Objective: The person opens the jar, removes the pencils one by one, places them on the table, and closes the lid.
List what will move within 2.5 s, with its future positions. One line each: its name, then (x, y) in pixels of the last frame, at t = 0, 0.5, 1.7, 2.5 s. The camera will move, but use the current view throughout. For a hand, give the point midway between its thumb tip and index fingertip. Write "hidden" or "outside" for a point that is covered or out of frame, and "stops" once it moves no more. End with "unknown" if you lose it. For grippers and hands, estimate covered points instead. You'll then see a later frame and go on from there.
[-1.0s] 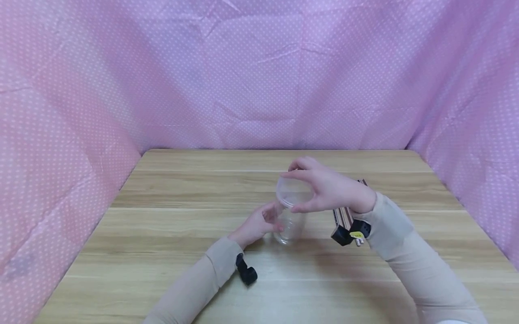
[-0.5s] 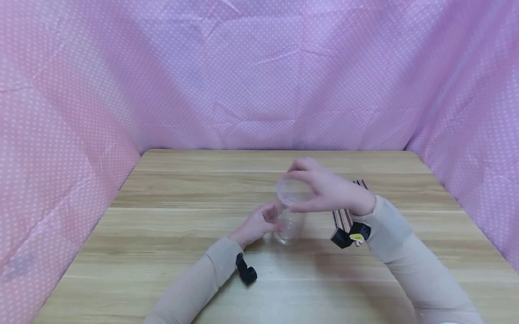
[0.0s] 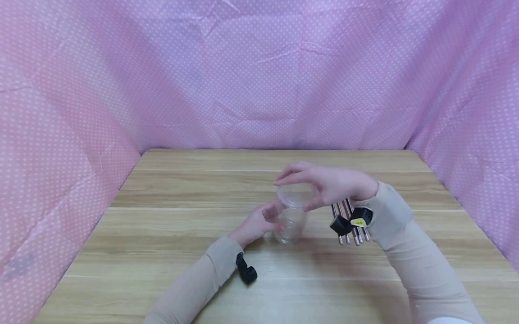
right hand: (287, 200) (280, 193) (300, 187) (299, 189)

